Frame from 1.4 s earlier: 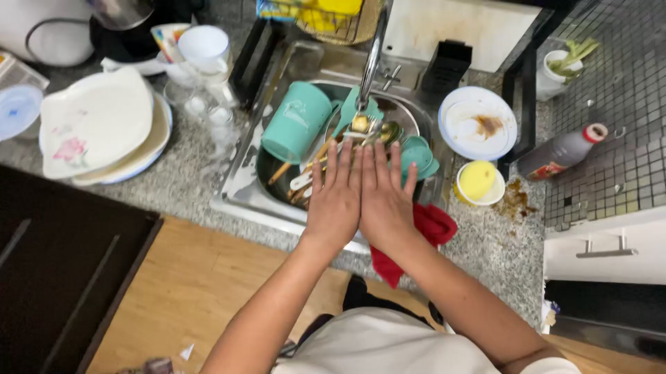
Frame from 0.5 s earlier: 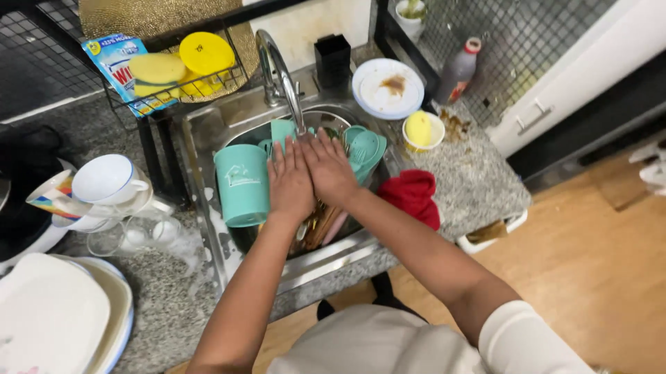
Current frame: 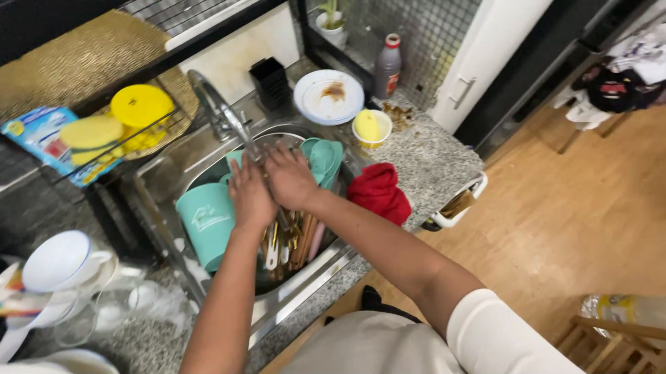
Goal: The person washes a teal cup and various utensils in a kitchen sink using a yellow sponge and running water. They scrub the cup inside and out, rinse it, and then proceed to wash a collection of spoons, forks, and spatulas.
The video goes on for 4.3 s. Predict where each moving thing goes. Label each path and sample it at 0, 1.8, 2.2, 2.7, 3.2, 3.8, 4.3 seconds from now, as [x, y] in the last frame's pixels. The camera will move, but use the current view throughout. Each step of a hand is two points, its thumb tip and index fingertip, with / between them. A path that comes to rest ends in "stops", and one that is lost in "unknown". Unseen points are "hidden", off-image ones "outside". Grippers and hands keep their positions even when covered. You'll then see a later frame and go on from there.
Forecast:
left hand: [272, 184]/[251, 155] [269, 184]/[243, 143] [274, 184]/[249, 144] [278, 180]/[251, 141] [277, 178]/[259, 150] [273, 165]/[252, 134] [271, 167]/[252, 137]
right hand: [272, 182]/[267, 159] [256, 148]/[255, 141] [246, 120]/[241, 101] [255, 115]/[244, 109] [254, 118]/[240, 109] [252, 116]/[249, 110] [249, 118]/[246, 115]

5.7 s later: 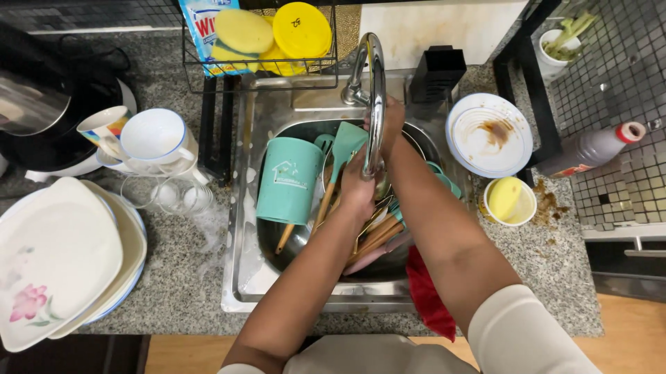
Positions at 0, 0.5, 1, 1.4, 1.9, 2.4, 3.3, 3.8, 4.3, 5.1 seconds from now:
round yellow sponge: [505, 197] [505, 197] [505, 197] [505, 197] [510, 199] [501, 211] [535, 233] [534, 205] [535, 203] [452, 198]
dish soap paste tub: [510, 204] [510, 204] [510, 204] [510, 204] [510, 204] [510, 204] [569, 222] [584, 249] [590, 283] [590, 283]
left hand: [373, 152]/[378, 142] [360, 152]/[358, 140] [372, 179]/[379, 177] [388, 211]/[394, 209] [417, 220]/[422, 207] [474, 223]/[475, 206] [534, 245]/[529, 198] [526, 240]/[518, 195] [499, 216]/[488, 196] [429, 198]/[443, 195]
right hand: [381, 95]/[374, 99] [371, 131]/[370, 132] [372, 185]/[368, 183] [408, 210]/[402, 214] [487, 207]/[520, 196] [494, 221]/[511, 207] [536, 227]/[537, 219] [525, 210]/[529, 202] [545, 196]/[518, 173] [435, 203]/[428, 191]

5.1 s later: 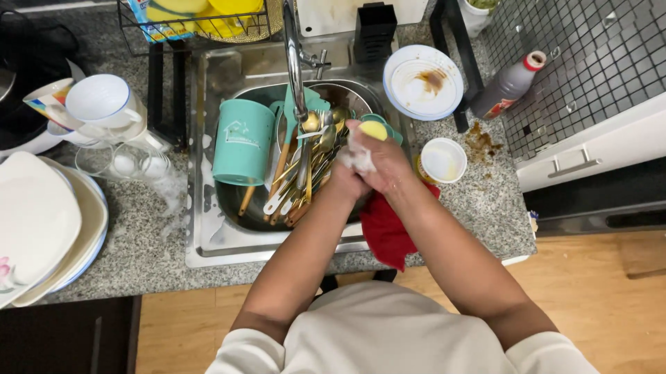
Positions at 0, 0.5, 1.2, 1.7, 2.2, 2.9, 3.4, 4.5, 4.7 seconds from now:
teal cup: [242, 141] [242, 141] [242, 141] [242, 141] [242, 141] [274, 169] [283, 143] [325, 164] [321, 168]
round yellow sponge: [373, 131] [351, 135] [343, 152] [354, 146] [347, 148] [327, 164] [311, 138] [268, 172] [306, 117]
left hand: [361, 143]/[373, 138] [333, 135]/[346, 136] [330, 149]/[342, 148] [329, 149]/[340, 143] [317, 151]/[326, 147] [288, 139]/[283, 121] [289, 156]/[274, 136] [296, 183]/[297, 167] [322, 199]/[318, 176]
right hand: [357, 136]/[351, 126] [342, 126]/[337, 135] [333, 143]/[328, 148] [340, 148]/[335, 145] [330, 151]/[323, 149] [322, 146]/[318, 148] [299, 140]/[301, 112] [261, 159]/[270, 133] [293, 122]/[304, 134]

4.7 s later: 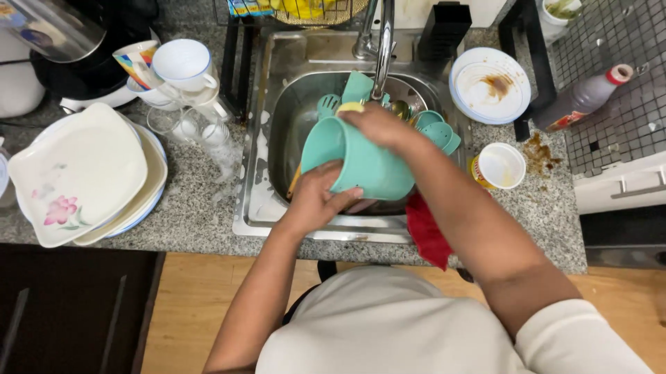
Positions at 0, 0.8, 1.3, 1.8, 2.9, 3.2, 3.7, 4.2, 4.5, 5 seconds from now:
teal cup: [358, 159] [375, 149] [378, 145] [388, 157] [359, 148] [369, 155] [377, 147] [382, 147] [393, 156] [390, 146]
round yellow sponge: [352, 108] [329, 148] [329, 150] [333, 157] [368, 125] [386, 118] [398, 108] [357, 126] [386, 104] [345, 142]
left hand: [356, 189]/[355, 166] [346, 173]/[346, 151] [350, 174]/[353, 149] [359, 180]/[359, 155] [360, 185]/[365, 178] [362, 184]/[365, 165] [367, 178]/[370, 166] [363, 176]/[366, 171] [379, 193]/[383, 183] [358, 171]/[367, 160]
right hand: [338, 112]/[346, 124] [322, 144]/[329, 115] [323, 142]/[334, 113] [331, 148]/[334, 119] [359, 132]/[364, 121] [377, 121]/[387, 120] [392, 110]/[401, 117] [347, 128]/[353, 113] [376, 107]/[376, 114] [337, 150]/[343, 119]

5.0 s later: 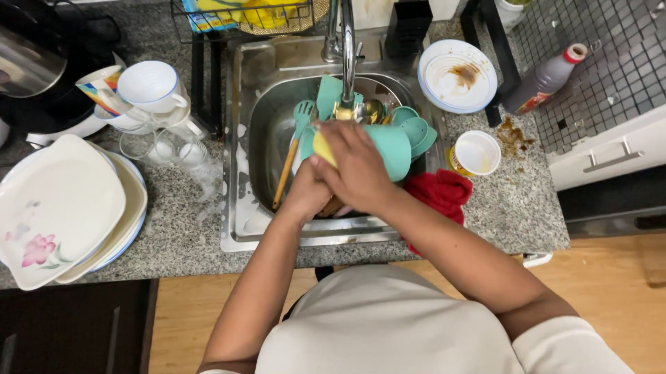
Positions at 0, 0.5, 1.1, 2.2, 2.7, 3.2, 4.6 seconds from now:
teal cup: [369, 149] [347, 151] [358, 167] [324, 159] [312, 153] [319, 159] [348, 184]
round yellow sponge: [325, 149] [358, 113] [376, 127] [377, 124] [376, 148] [375, 121] [382, 130]
left hand: [342, 175]/[349, 164] [344, 173]/[343, 160] [349, 202]/[349, 191] [324, 180]/[322, 174] [307, 175]/[306, 168] [315, 182]/[314, 175] [332, 197]/[329, 164]
right hand: [317, 157]/[320, 127] [348, 115]/[349, 114] [367, 136]/[364, 145] [375, 123]/[369, 125] [367, 145]/[365, 132] [368, 123]/[373, 114] [364, 121]/[361, 139]

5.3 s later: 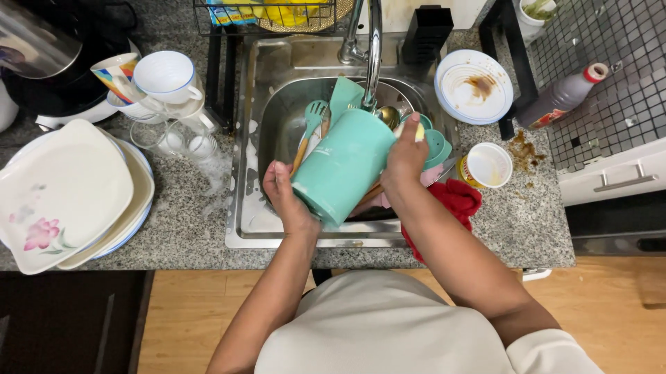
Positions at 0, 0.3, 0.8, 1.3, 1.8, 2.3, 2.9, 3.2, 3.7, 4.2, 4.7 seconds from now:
teal cup: [342, 166] [340, 164] [333, 141] [352, 144] [326, 130] [307, 124] [315, 121] [330, 131] [342, 132] [346, 130] [340, 132]
round yellow sponge: [414, 132] [404, 130] [377, 168] [352, 168] [330, 169] [337, 161] [374, 145] [381, 153] stops
left hand: [279, 166]/[278, 163] [314, 165]/[282, 159] [293, 136]/[283, 120] [308, 132]/[338, 124] [303, 119]/[324, 115] [291, 108]/[293, 107] [297, 102]/[301, 108] [305, 113]/[318, 114] [311, 115]/[334, 112] [310, 114]/[337, 112] [304, 115]/[334, 109]
right hand: [419, 112]/[401, 123] [409, 117]/[395, 124] [359, 117]/[342, 124] [331, 129]/[324, 126] [340, 172]/[329, 163] [351, 165]/[333, 154] [379, 161]/[374, 131] [379, 86]/[375, 83] [385, 61]/[380, 66] [374, 64]/[371, 63] [390, 67]/[390, 58]

